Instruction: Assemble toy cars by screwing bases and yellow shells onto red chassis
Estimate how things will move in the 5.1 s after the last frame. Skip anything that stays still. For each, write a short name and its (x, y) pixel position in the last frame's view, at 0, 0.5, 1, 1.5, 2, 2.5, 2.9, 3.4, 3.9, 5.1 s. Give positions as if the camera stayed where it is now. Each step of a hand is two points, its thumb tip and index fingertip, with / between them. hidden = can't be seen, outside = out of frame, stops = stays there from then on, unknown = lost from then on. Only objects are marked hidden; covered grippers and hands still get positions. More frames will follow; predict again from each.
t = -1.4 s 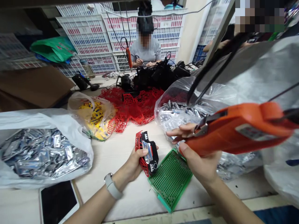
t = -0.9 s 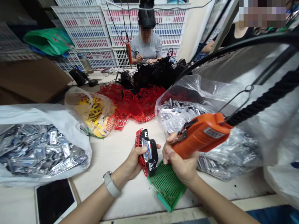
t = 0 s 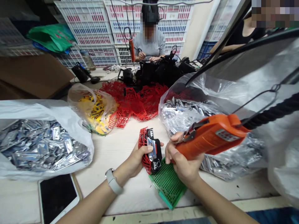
orange electric screwdriver: (209, 137) (219, 136) (235, 131) (223, 128) (224, 126) (247, 113) (273, 157) (269, 168) (269, 172) (219, 155)
right hand: (168, 145)/(174, 140) (172, 143)/(179, 138) (177, 124)/(189, 119) (180, 125)/(193, 119) (174, 125)/(184, 119) (183, 123)/(193, 114) (204, 160)/(212, 153) (201, 167)/(204, 163) (207, 168)/(212, 163) (180, 145)/(194, 140)

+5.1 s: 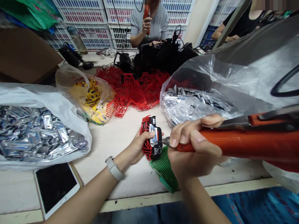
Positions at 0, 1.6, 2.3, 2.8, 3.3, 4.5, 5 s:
red and black toy car: (151, 138) (153, 137) (149, 132) (151, 123) (156, 125) (162, 143) (161, 142)
silver side panel: hidden hidden hidden hidden (203, 123) (171, 142) (164, 148)
left hand: (157, 133)/(157, 130) (157, 133)/(156, 126) (149, 131)/(148, 123) (151, 127)/(149, 123) (160, 137)/(155, 120) (161, 137)/(163, 123) (168, 145)/(166, 128)
right hand: (189, 131)/(206, 125) (204, 114)/(208, 115) (208, 118)/(210, 118) (229, 112)/(222, 113) (215, 132)/(213, 127) (183, 132)/(173, 136) (177, 139)/(162, 136)

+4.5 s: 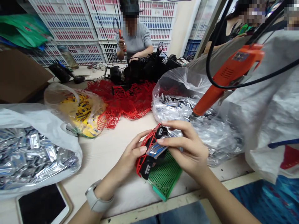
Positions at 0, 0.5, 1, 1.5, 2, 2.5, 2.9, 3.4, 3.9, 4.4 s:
red and black toy car: (151, 151) (151, 150) (144, 139) (142, 142) (140, 143) (138, 144) (140, 147) (141, 147) (141, 145) (137, 140)
orange electric screwdriver: (225, 79) (225, 79) (225, 79) (225, 79) (225, 79) (225, 79) (225, 79) (238, 86) (252, 126) (243, 141)
silver side panel: (157, 149) (152, 156) (150, 144) (157, 140) (153, 139) (151, 143) (145, 146) (143, 148) (140, 145) (132, 138)
left hand: (149, 146)/(152, 131) (156, 152)/(155, 135) (141, 138)/(140, 130) (146, 138)/(142, 133) (145, 142)/(135, 134) (149, 148)/(135, 136) (148, 148)/(145, 135) (144, 149)/(147, 136) (142, 145)/(142, 134) (135, 138)/(138, 126)
right hand: (168, 139)/(158, 144) (164, 145)/(150, 145) (152, 153)/(149, 141) (156, 149)/(157, 138) (155, 148)/(153, 140) (157, 149)/(151, 146) (200, 128)/(190, 122) (223, 116)/(212, 104) (223, 121)/(218, 117) (201, 144)/(200, 136)

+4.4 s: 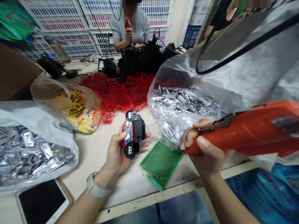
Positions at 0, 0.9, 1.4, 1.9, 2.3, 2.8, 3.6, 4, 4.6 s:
red and black toy car: (133, 134) (135, 134) (134, 133) (136, 136) stops
orange electric screwdriver: (243, 131) (223, 158) (225, 165) (229, 151) (206, 117) (193, 120) (193, 122) (199, 136) (206, 155)
silver side panel: (128, 132) (132, 132) (132, 132) (135, 133) stops
left hand: (130, 132)/(134, 120) (138, 134)/(133, 122) (139, 131)/(129, 124) unknown
right hand: (197, 135)/(197, 127) (191, 176)/(183, 162) (191, 180)/(183, 165) unknown

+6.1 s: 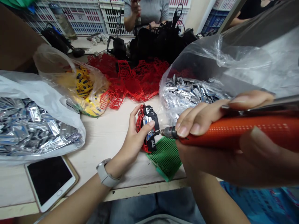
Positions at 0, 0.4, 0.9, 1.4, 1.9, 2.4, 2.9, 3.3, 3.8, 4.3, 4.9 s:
red and black toy car: (148, 128) (146, 128) (148, 127) (121, 112) (44, 106) (77, 105) (52, 108) (56, 108) (103, 107) (96, 107) (74, 107)
orange electric screwdriver: (245, 129) (242, 130) (244, 106) (244, 85) (256, 68) stops
silver side panel: (148, 127) (147, 128) (149, 127) (121, 110) (61, 93) hidden hidden hidden hidden hidden hidden
left hand: (154, 120)/(142, 105) (153, 122)/(140, 107) (153, 120)/(141, 105) (105, 104)/(106, 96) (45, 94)/(14, 107) (56, 97)/(63, 101) (35, 104)/(22, 113) (39, 103)/(31, 110) (87, 100)/(79, 94) (80, 98)/(72, 94) (57, 103)/(43, 103)

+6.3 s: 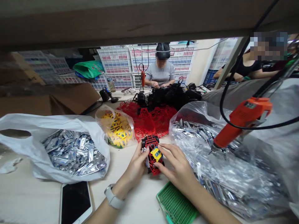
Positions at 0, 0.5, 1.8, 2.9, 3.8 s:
red and black toy car: (152, 154) (153, 158) (153, 159) (151, 157) (154, 165)
orange electric screwdriver: (242, 122) (242, 122) (242, 122) (242, 122) (208, 165)
yellow car shell piece: (156, 154) (157, 153) (156, 157) (153, 157) (156, 165)
left hand: (151, 147)/(150, 138) (151, 146)/(152, 139) (151, 147)/(152, 140) (158, 158)/(151, 143) (158, 166)/(156, 150)
right hand: (157, 161)/(156, 147) (162, 158)/(156, 155) (160, 163)/(155, 162) (287, 144)/(269, 129) (179, 175)/(177, 177)

